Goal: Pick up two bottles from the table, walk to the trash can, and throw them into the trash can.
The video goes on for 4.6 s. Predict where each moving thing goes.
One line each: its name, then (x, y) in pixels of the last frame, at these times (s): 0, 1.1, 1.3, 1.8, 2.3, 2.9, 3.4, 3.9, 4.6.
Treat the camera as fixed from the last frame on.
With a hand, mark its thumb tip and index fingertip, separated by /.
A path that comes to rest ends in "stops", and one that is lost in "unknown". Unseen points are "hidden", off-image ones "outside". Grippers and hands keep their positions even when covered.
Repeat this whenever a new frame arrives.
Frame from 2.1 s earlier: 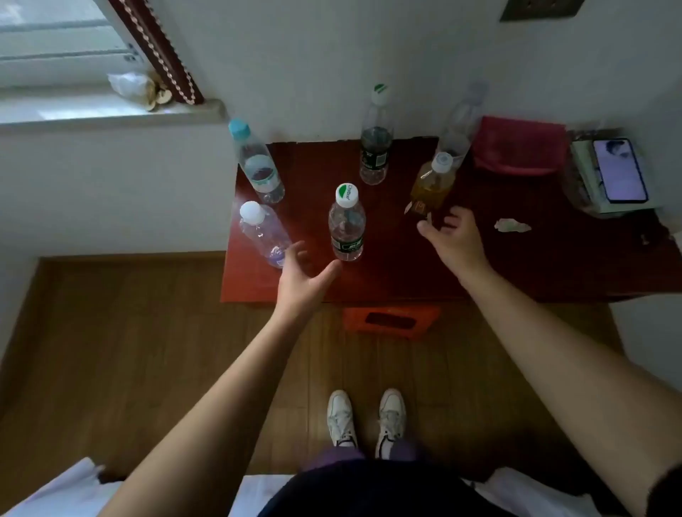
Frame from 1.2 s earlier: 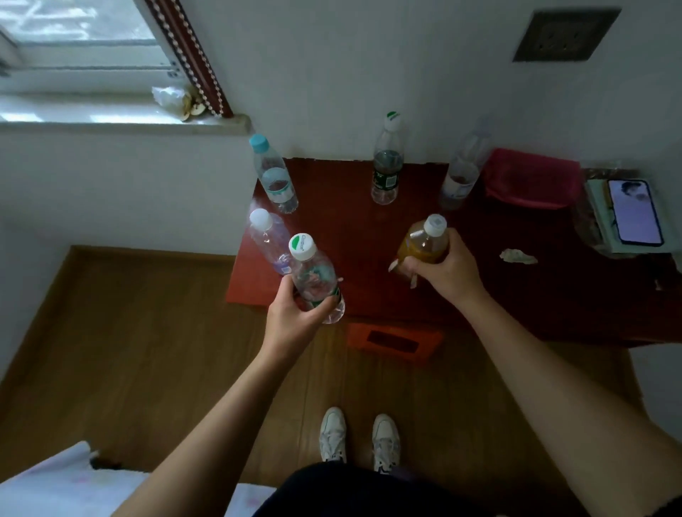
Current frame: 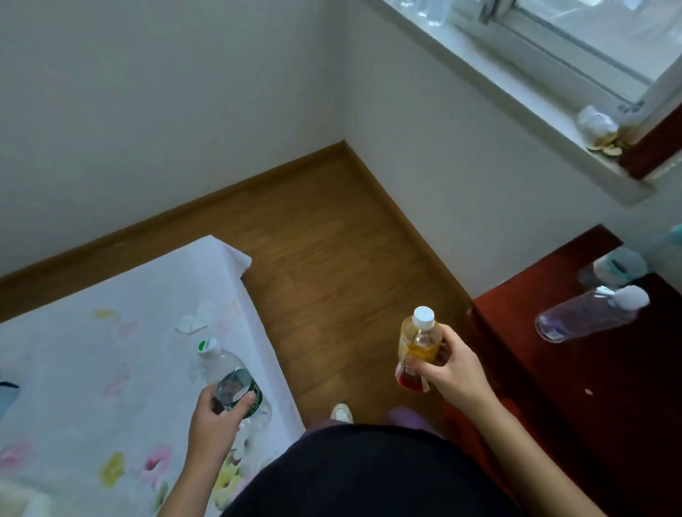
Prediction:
clear water bottle with green label: (234, 384) (161, 239) (146, 203) (94, 124) (46, 166) outside outside outside outside
amber tea bottle with white cap: (418, 350) (246, 119) (220, 104) (182, 66) (29, 75) outside outside outside outside
left hand: (254, 392)/(235, 382) (182, 238)/(165, 246) (165, 202)/(150, 210) (112, 125)/(95, 132) (61, 156)/(54, 174) outside outside outside outside
right hand: (406, 362)/(417, 331) (250, 136)/(246, 122) (224, 119)/(222, 109) (183, 79)/(190, 76) (39, 85)/(29, 87) outside outside outside outside

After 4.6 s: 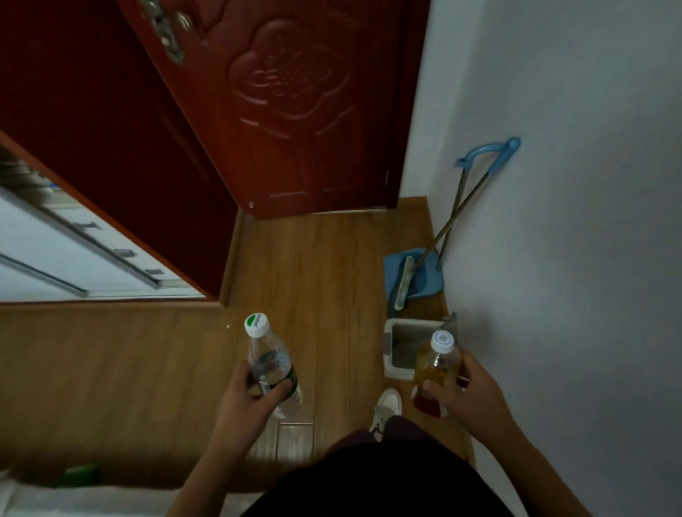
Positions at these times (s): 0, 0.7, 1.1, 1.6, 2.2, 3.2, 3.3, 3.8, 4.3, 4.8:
clear water bottle with green label: (273, 368) (348, 207) (416, 219) (405, 276) (408, 300) (421, 303) (422, 305) (411, 334) (419, 358) (419, 358)
amber tea bottle with white cap: (436, 374) (439, 268) (436, 305) (404, 332) (408, 354) (423, 345) stops
left hand: (289, 385)/(274, 363) (351, 215)/(350, 202) (409, 217)/(422, 208) (397, 278)/(413, 268) (404, 306)/(412, 298) (415, 309)/(426, 299) (416, 310)/(428, 301) (407, 338)/(418, 328) (394, 317)/(395, 316) (400, 299)/(394, 302)
right hand: (417, 386)/(436, 352) (422, 243)/(446, 239) (423, 270)/(449, 281) (401, 305)/(422, 324) (409, 334)/(421, 350) (398, 346)/(406, 355) (397, 351)/(403, 358) (392, 359)/(397, 368) (385, 365)/(389, 374) (351, 389)/(353, 397)

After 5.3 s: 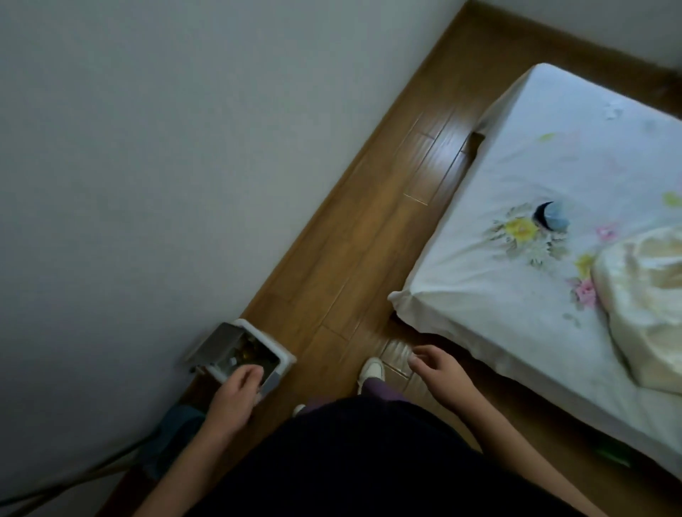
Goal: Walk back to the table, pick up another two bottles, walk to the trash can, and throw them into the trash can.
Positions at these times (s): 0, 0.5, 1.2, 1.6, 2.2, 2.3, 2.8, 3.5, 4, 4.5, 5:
left hand: (259, 365)/(267, 372) (240, 288)/(251, 298) (368, 96)/(367, 105) (377, 56)/(377, 62) outside outside outside outside outside outside outside
right hand: (406, 357)/(409, 348) (421, 252)/(419, 256) (484, 178)/(480, 183) (508, 58)/(504, 67) (554, 18)/(551, 23) (561, 24)/(558, 28) outside outside outside outside outside

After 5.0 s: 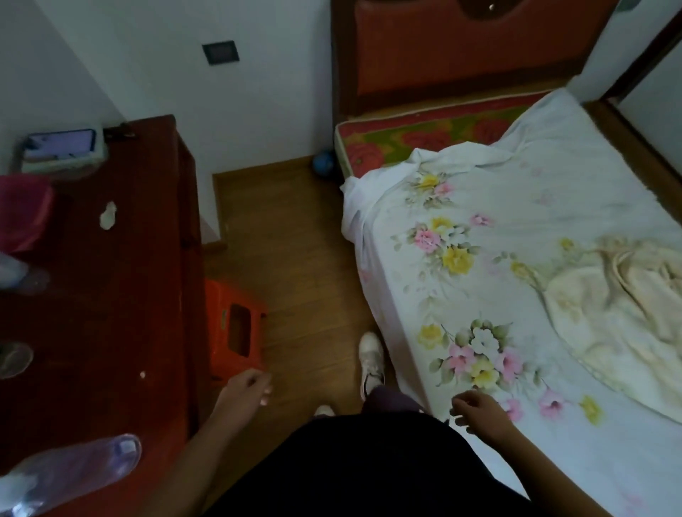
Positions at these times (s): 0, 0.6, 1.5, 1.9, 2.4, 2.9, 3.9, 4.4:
clear purple-tinted bottle with white cap: (70, 472) (70, 472) (77, 473) (60, 464) (61, 512) outside (453, 390) outside
clear water bottle with green label: (11, 359) (11, 359) (11, 359) (11, 359) outside (54, 479) (264, 455) outside
left hand: (268, 378)/(273, 389) (224, 357)/(233, 354) (84, 427)/(40, 494) (46, 427)/(26, 476) (35, 479)/outside outside (443, 400)/(473, 404) outside
right hand: (458, 409)/(454, 413) (308, 230)/(306, 234) (76, 315)/(74, 321) (18, 324)/(10, 317) outside (51, 468)/(17, 485) (290, 442)/(270, 461) outside

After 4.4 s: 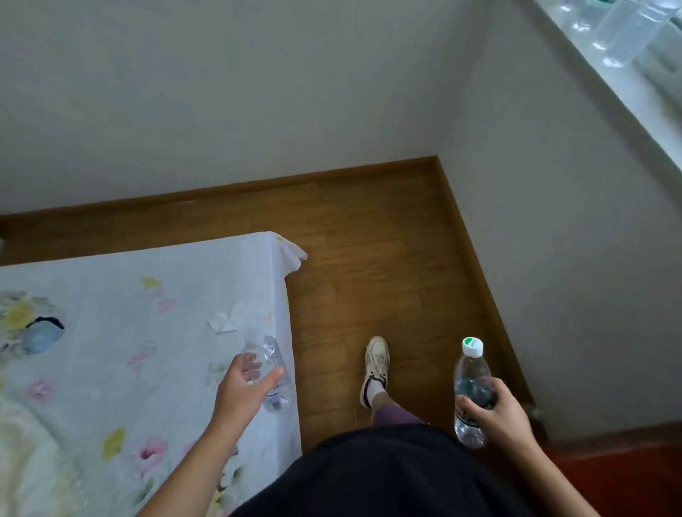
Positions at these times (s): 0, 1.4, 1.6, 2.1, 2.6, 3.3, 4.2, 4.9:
clear purple-tinted bottle with white cap: (267, 369) (203, 152) (183, 157) (138, 200) (31, 204) outside outside outside
clear water bottle with green label: (472, 393) (317, 82) (263, 54) (135, 62) (71, 76) outside outside outside
left hand: (282, 369)/(261, 358) (206, 116)/(193, 119) (183, 107)/(176, 126) (113, 142)/(111, 169) outside outside outside outside
right hand: (456, 402)/(472, 387) (308, 88)/(317, 82) (257, 55)/(264, 56) (134, 67)/(133, 64) (75, 82)/(72, 77) outside outside outside

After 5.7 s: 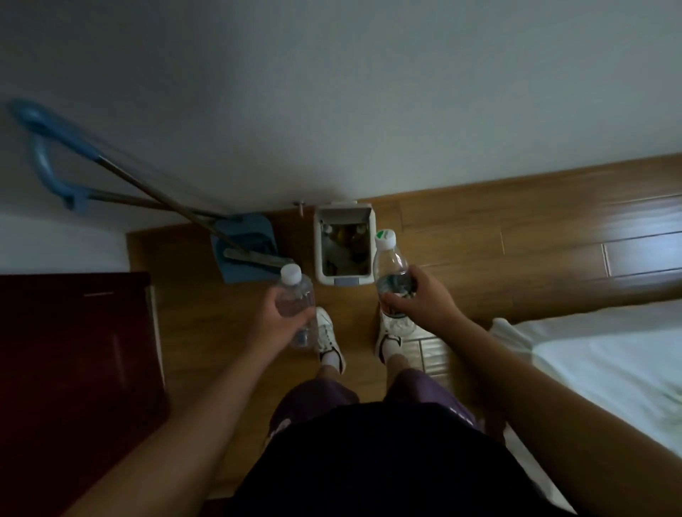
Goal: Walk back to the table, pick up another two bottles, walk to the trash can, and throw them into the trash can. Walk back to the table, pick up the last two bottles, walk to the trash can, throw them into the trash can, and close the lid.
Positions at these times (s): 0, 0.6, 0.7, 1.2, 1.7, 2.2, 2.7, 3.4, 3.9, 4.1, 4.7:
clear purple-tinted bottle with white cap: (297, 305) (320, 259) (324, 258) (328, 251) (335, 254) (335, 254) (335, 254) (335, 254) hidden hidden hidden
clear water bottle with green label: (393, 280) (369, 259) (370, 256) (371, 257) (365, 248) (346, 245) (340, 270) (340, 270) hidden hidden hidden
left hand: (316, 307)/(295, 288) (331, 262)/(315, 250) (334, 261)/(318, 248) (338, 250)/(322, 237) (329, 252)/(323, 249) (296, 287)/(296, 289) (295, 302)/(296, 304) (355, 300)/(352, 299) (430, 233)/(431, 243) (485, 188)/(481, 199) outside
right hand: (381, 297)/(396, 278) (357, 269)/(367, 257) (358, 266)/(369, 251) (359, 263)/(370, 249) (354, 258)/(366, 240) (335, 256)/(347, 238) (361, 279)/(365, 276) (505, 388)/(507, 378) (659, 365)/(645, 357) outside outside

